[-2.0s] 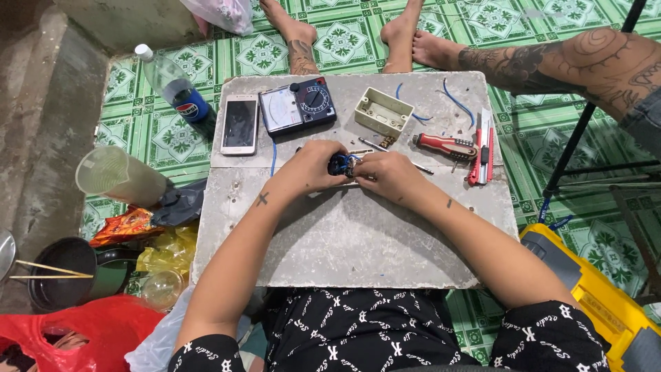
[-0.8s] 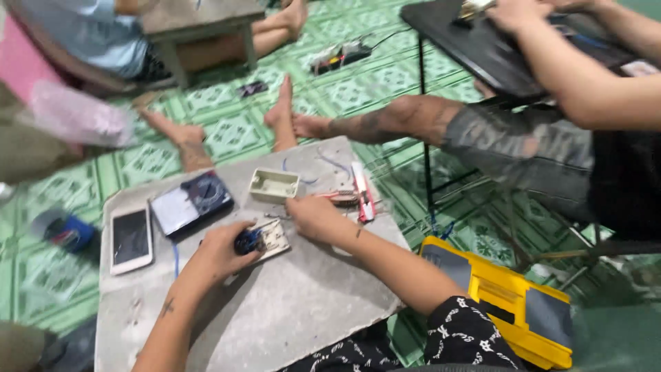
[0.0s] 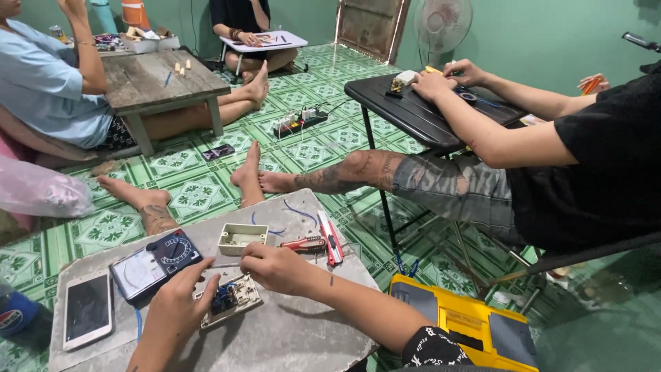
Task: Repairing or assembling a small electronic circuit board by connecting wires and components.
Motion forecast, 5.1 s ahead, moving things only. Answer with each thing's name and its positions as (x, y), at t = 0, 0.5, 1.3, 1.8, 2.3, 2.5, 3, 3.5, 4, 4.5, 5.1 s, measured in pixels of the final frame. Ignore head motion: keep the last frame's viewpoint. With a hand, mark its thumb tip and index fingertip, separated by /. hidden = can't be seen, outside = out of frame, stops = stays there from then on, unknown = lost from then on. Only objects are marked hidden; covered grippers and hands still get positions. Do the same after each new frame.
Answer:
thin metal screwdriver shaft: (238, 263) (234, 264) (249, 257) (251, 260) (246, 261) (245, 267) (236, 269) (236, 273) (235, 271) (234, 274) (230, 270)
left hand: (215, 280)/(210, 260) (205, 274)/(203, 264) (219, 276)/(221, 262) (231, 306)/(231, 261) (233, 308)/(228, 263) (233, 311)/(227, 267) (231, 303)/(227, 273) (229, 306)/(225, 278) stops
right hand: (251, 271)/(247, 268) (254, 264)/(248, 263) (252, 261)/(249, 257) (254, 256)/(248, 256) (245, 258)/(241, 259) (243, 260)/(238, 262) (241, 266)/(232, 265) (240, 261)/(233, 264) (240, 260)/(234, 263) (237, 264)/(234, 266) (237, 266)/(225, 265)

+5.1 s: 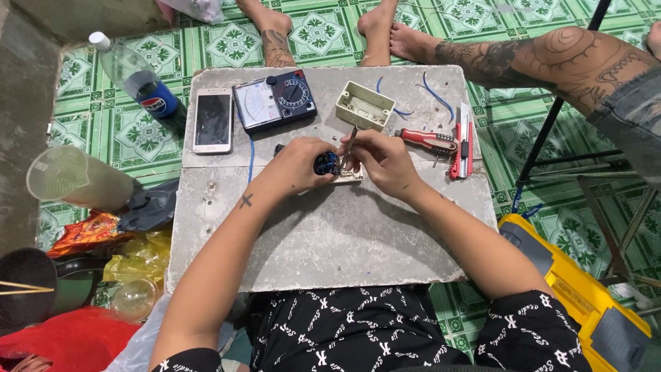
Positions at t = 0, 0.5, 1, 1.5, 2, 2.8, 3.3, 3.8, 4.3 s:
thin metal screwdriver shaft: (349, 147) (347, 148) (350, 151) (355, 144) (360, 136) (383, 149) stops
left hand: (330, 179)/(332, 152) (331, 179)/(333, 152) (330, 179)/(332, 152) (330, 180)/(332, 153) (329, 178)/(333, 149) (321, 169)/(321, 161) (318, 167)/(324, 163) (318, 168)/(323, 164) (318, 167)/(323, 170)
right hand: (356, 144)/(344, 139) (351, 151)/(339, 140) (341, 157)/(351, 151) (337, 157)/(337, 148) (345, 156)/(356, 149) (343, 177)/(336, 145) (335, 176)/(332, 150) stops

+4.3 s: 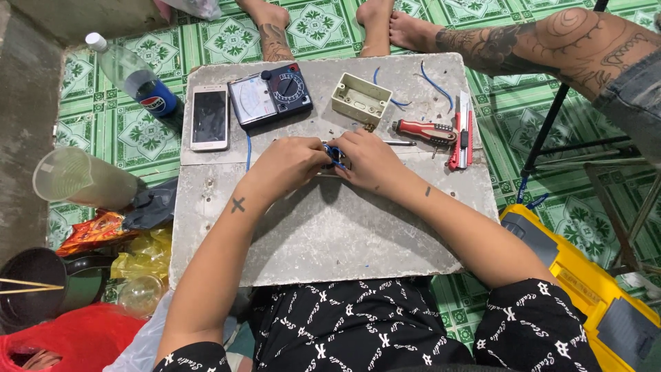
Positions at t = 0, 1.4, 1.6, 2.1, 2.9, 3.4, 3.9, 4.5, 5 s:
cream socket plate with blue wires: (335, 159) (338, 161) (337, 160) (331, 152) (323, 144) stops
thin metal screwdriver shaft: (383, 142) (370, 143) (369, 143) (364, 139) (369, 142) (356, 154) (359, 153) (357, 155) (353, 154)
left hand: (318, 162)/(323, 165) (317, 162)/(324, 164) (319, 161)/(323, 164) (311, 154)/(319, 156) (303, 151)/(316, 145) stops
right hand: (339, 170)/(332, 145) (385, 149)/(386, 141) (387, 143)/(388, 137) (372, 142)/(378, 136) (376, 147)/(380, 144) (364, 156)/(364, 155) (363, 156)/(359, 150) (358, 160)/(358, 151) (357, 157)/(359, 148)

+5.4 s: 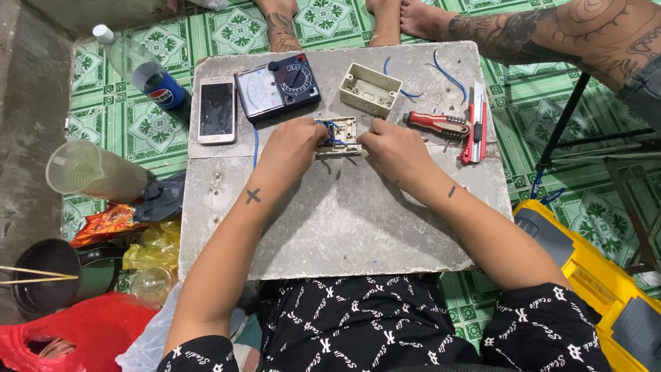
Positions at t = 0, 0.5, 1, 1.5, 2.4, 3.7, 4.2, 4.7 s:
right hand: (366, 145)/(367, 143) (369, 150)/(372, 137) (369, 147)/(375, 140) (369, 145)/(374, 144) (368, 147)/(371, 143) (368, 152)/(373, 153) stops

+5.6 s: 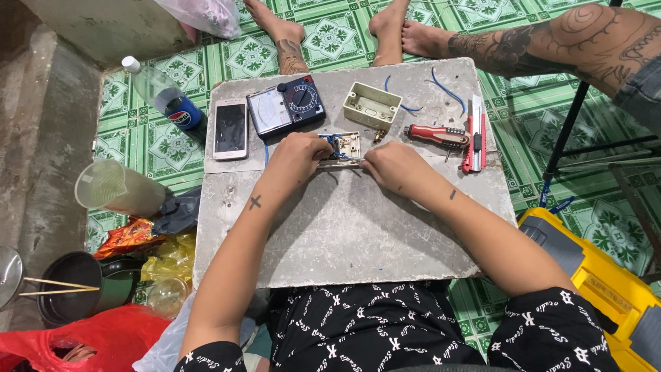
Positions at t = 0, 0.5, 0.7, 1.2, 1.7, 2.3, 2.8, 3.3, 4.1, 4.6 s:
cream socket plate with blue wires: (338, 149) (339, 149) (338, 150) (342, 150) (344, 152) (347, 168) (348, 170) (348, 168) (350, 168) (346, 165)
thin metal screwdriver shaft: (364, 160) (364, 161) (365, 161) (361, 165) (395, 154) hidden hidden hidden (388, 153) (389, 160)
left hand: (320, 156)/(330, 154) (321, 156)/(330, 154) (322, 155)/(331, 153) (326, 157)/(333, 156) (336, 168)/(333, 156) (335, 173)/(336, 163) (335, 174)/(339, 164) (336, 174)/(341, 162) (333, 162)/(344, 146) (340, 152)/(343, 150)
right hand: (367, 162)/(376, 168) (367, 161)/(376, 169) (366, 165)/(376, 169) (367, 163)/(373, 177) (396, 156)/(406, 155) (356, 161)/(349, 153) (361, 150)/(353, 149) (356, 153)/(353, 154) (392, 155)/(394, 150) (397, 162)/(399, 155)

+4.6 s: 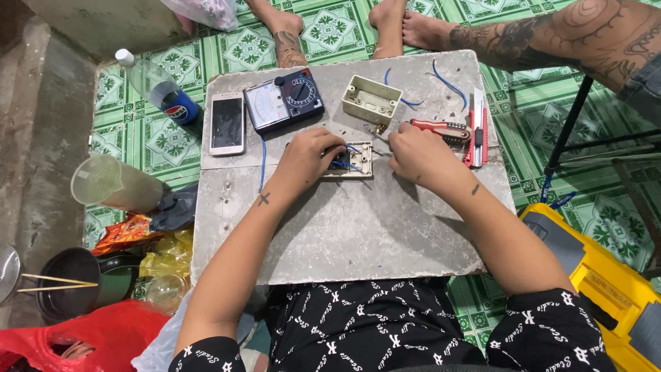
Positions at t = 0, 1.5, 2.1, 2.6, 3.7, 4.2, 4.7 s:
thin metal screwdriver shaft: (391, 155) (374, 149) (371, 149) (374, 149) stops
right hand: (399, 156)/(402, 149) (379, 152)/(382, 153) (375, 153)/(377, 151) (376, 156)/(377, 147) (381, 152)/(383, 144) (382, 153)/(389, 149) (382, 154)/(388, 152)

